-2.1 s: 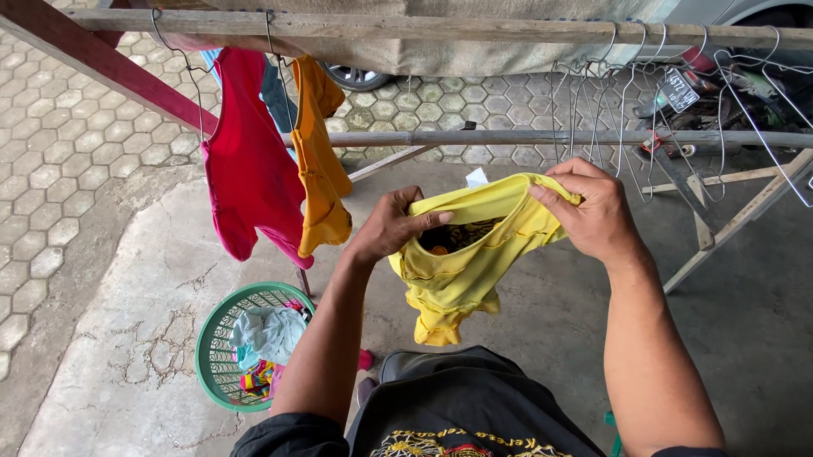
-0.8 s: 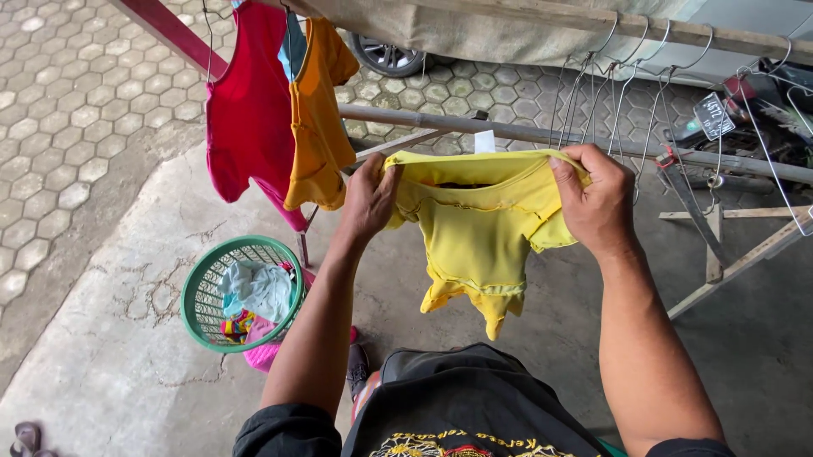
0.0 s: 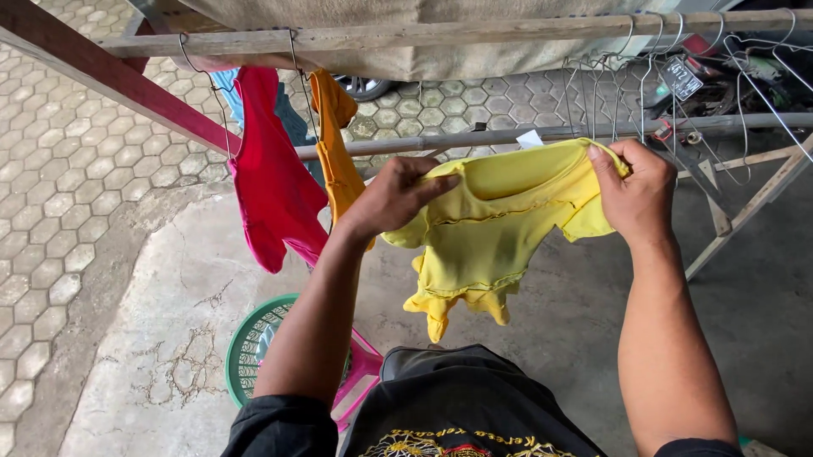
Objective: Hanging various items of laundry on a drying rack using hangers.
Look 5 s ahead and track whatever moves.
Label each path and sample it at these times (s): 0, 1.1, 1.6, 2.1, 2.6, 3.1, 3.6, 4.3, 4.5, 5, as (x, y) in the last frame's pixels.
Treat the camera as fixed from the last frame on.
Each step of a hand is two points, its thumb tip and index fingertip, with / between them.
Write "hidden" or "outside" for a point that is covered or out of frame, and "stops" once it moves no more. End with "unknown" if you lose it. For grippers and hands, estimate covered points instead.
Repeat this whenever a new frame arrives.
small yellow shirt: (489, 235) (498, 222) (468, 217) (444, 236) (451, 236) (444, 222) (459, 230) (463, 223) (466, 219) (457, 209)
wire clothes hanger: (591, 89) (591, 89) (591, 89) (601, 107) (599, 114) (565, 105) (510, 90) (522, 165) stops
left hand: (450, 187)/(447, 192) (424, 169)/(417, 168) (445, 152)/(442, 170) (436, 160)/(425, 169) (437, 159)/(428, 171) (438, 138)/(430, 156) (460, 134)/(459, 154) (422, 143)/(428, 145) (413, 148)/(404, 138) (410, 151)/(400, 156)
right hand: (592, 151)/(604, 159) (562, 162)/(569, 166) (580, 133)/(588, 130) (597, 73)/(615, 57) (617, 59)/(615, 64) (649, 83)/(635, 100) (593, 93)/(586, 127) (569, 162)/(564, 169) (572, 165)/(569, 177) (556, 168)/(554, 179)

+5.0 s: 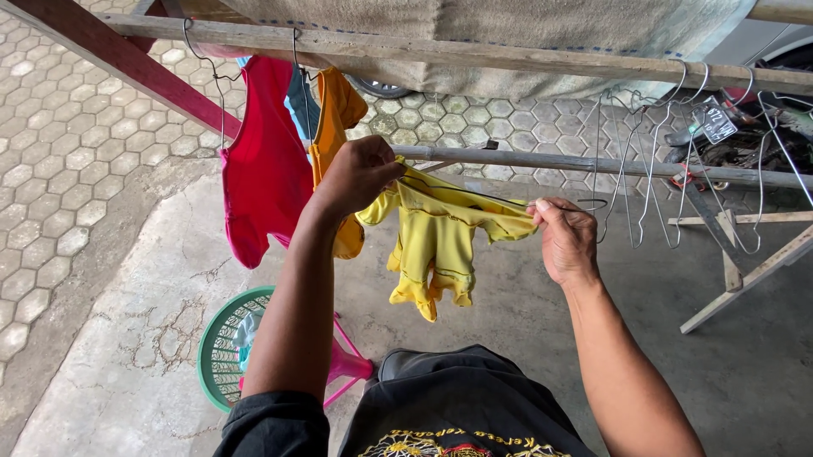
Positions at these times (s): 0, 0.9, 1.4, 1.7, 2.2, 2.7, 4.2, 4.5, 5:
small yellow shirt: (438, 231) (461, 269) (463, 243) (466, 238) (469, 246) (469, 254) (472, 245) (474, 242) (464, 256)
wire clothes hanger: (508, 203) (480, 211) (525, 185) (536, 173) (532, 175) (525, 181) (535, 167) (532, 167) (498, 180)
left hand: (400, 167)/(390, 171) (439, 200)/(427, 193) (384, 168)/(392, 178) (395, 181)/(406, 183) (394, 173)/(395, 156) (418, 166)/(422, 173) (419, 200)/(421, 175) (438, 199)/(445, 193) (462, 177)/(442, 146)
right hand: (543, 207)/(539, 217) (485, 195)/(485, 196) (543, 167)/(542, 170) (557, 153)/(557, 158) (551, 158)/(551, 163) (541, 169)/(541, 173) (552, 146)/(554, 156) (550, 146)/(553, 151) (508, 162)/(509, 167)

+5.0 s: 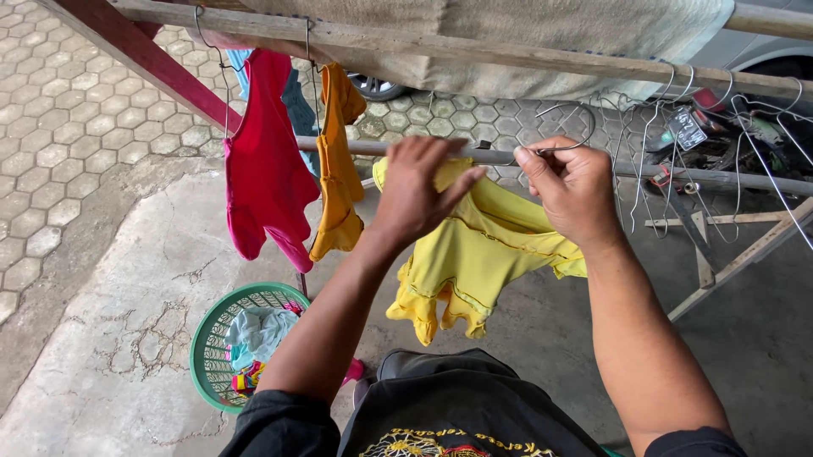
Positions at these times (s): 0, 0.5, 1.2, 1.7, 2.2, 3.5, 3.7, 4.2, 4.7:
small yellow shirt: (476, 248) (484, 243) (462, 234) (449, 227) (450, 217) (456, 216) (462, 218) (477, 229) (474, 233)
wire clothes hanger: (514, 171) (531, 173) (489, 149) (451, 124) (445, 113) (463, 125) (484, 132) (512, 148) (528, 149)
left hand: (476, 169)/(456, 138) (489, 166)/(473, 167) (454, 143)/(439, 146) (415, 119)/(387, 137) (407, 107)/(393, 122) (432, 122)/(415, 131) (446, 127)/(431, 136) (435, 170)/(399, 156) (440, 200)/(444, 196)
right hand: (521, 155)/(522, 160) (547, 161)/(541, 152) (538, 195)/(555, 190) (571, 204)/(583, 197) (541, 217)/(549, 188) (553, 180)/(563, 166) (533, 171)/(540, 142) (525, 162)/(521, 163) (539, 170)/(531, 172)

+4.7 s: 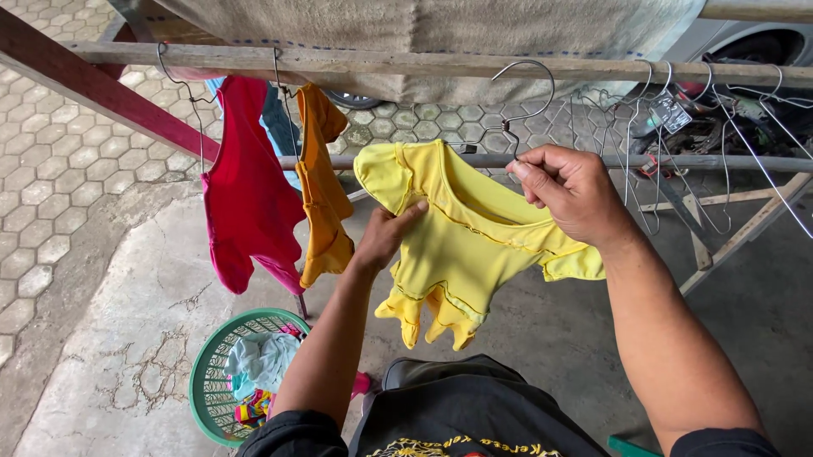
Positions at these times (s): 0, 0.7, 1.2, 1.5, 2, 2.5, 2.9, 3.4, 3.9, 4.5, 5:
small yellow shirt: (460, 239) (464, 238) (445, 238) (434, 244) (400, 217) (396, 208) (395, 202) (390, 192) (388, 193) (395, 191) (398, 196)
wire clothes hanger: (506, 152) (490, 158) (469, 168) (431, 156) (384, 125) stops
left hand: (424, 207)/(428, 202) (357, 164)/(376, 155) (368, 165)/(351, 159) (426, 200)/(396, 188) (415, 203)/(394, 175) (408, 200)/(392, 169) (410, 207)/(389, 169) (403, 213)/(383, 170) (406, 214)/(383, 174) (412, 212)/(394, 172) (416, 217)/(393, 177)
right hand: (518, 173)/(510, 175) (509, 181)/(496, 182) (481, 186)/(468, 187) (443, 167)/(428, 160) (392, 135)/(377, 125) (388, 139)/(374, 124) (390, 145)/(378, 126) (389, 147)/(383, 129) (392, 146)/(385, 130) (397, 144)/(391, 127) (402, 148)/(395, 133)

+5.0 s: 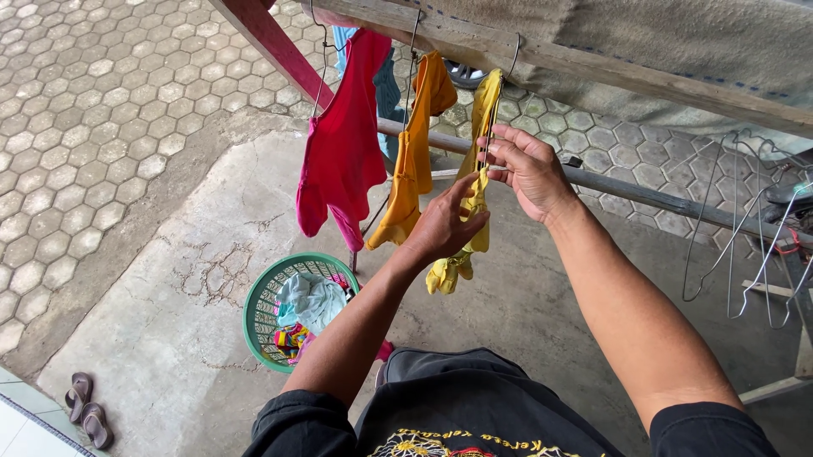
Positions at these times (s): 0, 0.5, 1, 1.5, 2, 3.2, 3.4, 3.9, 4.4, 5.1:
small yellow shirt: (475, 190) (472, 184) (470, 177) (469, 177) (463, 180) (469, 191) (466, 193) (470, 186) (463, 182) (462, 189)
left hand: (488, 217)/(476, 171) (485, 218)/(474, 178) (486, 222)/(479, 186) (468, 254)/(462, 221) (462, 240)/(458, 222) (472, 248)/(470, 239) (476, 253)/(472, 240) (460, 241)/(480, 248) (467, 232)/(480, 237) (458, 228)/(462, 237)
right hand: (497, 144)/(492, 127) (493, 148)/(492, 133) (480, 172)/(490, 155) (481, 250)/(491, 217) (482, 239)/(491, 229) (474, 249)/(490, 230) (476, 249)/(489, 229) (490, 256)/(489, 247) (472, 248)/(495, 240) (477, 245)/(490, 251)

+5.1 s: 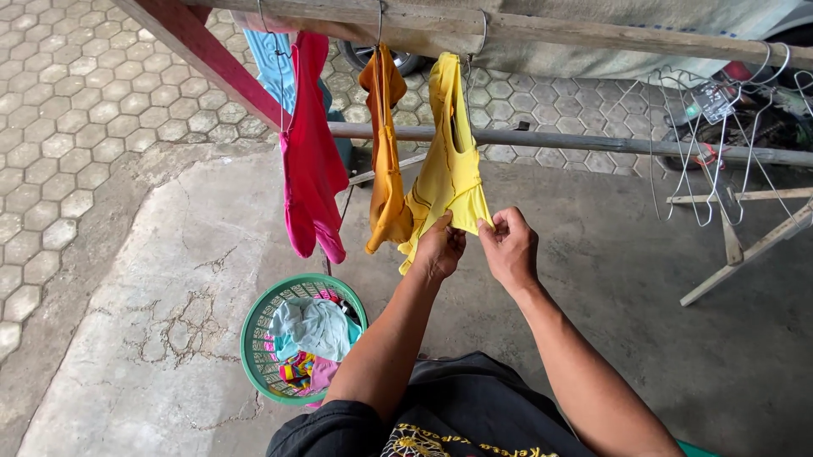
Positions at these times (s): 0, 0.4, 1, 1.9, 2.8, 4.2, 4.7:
small yellow shirt: (447, 171) (451, 158) (461, 143) (463, 150) (470, 163) (463, 167) (462, 166)
wire clothes hanger: (465, 104) (465, 104) (479, 106) (483, 103) (494, 99) (487, 100) (487, 100)
left hand: (448, 211)/(454, 218) (478, 187)/(457, 183) (469, 188)/(458, 175) (468, 199)/(454, 179) (473, 211)/(457, 205) (451, 221)/(448, 217) (466, 223)/(456, 226)
right hand: (481, 221)/(494, 224) (476, 230)/(473, 215) (476, 184)/(463, 157) (483, 153)/(482, 127) (475, 223)/(476, 213) (467, 214)/(454, 212) (475, 215)/(462, 217)

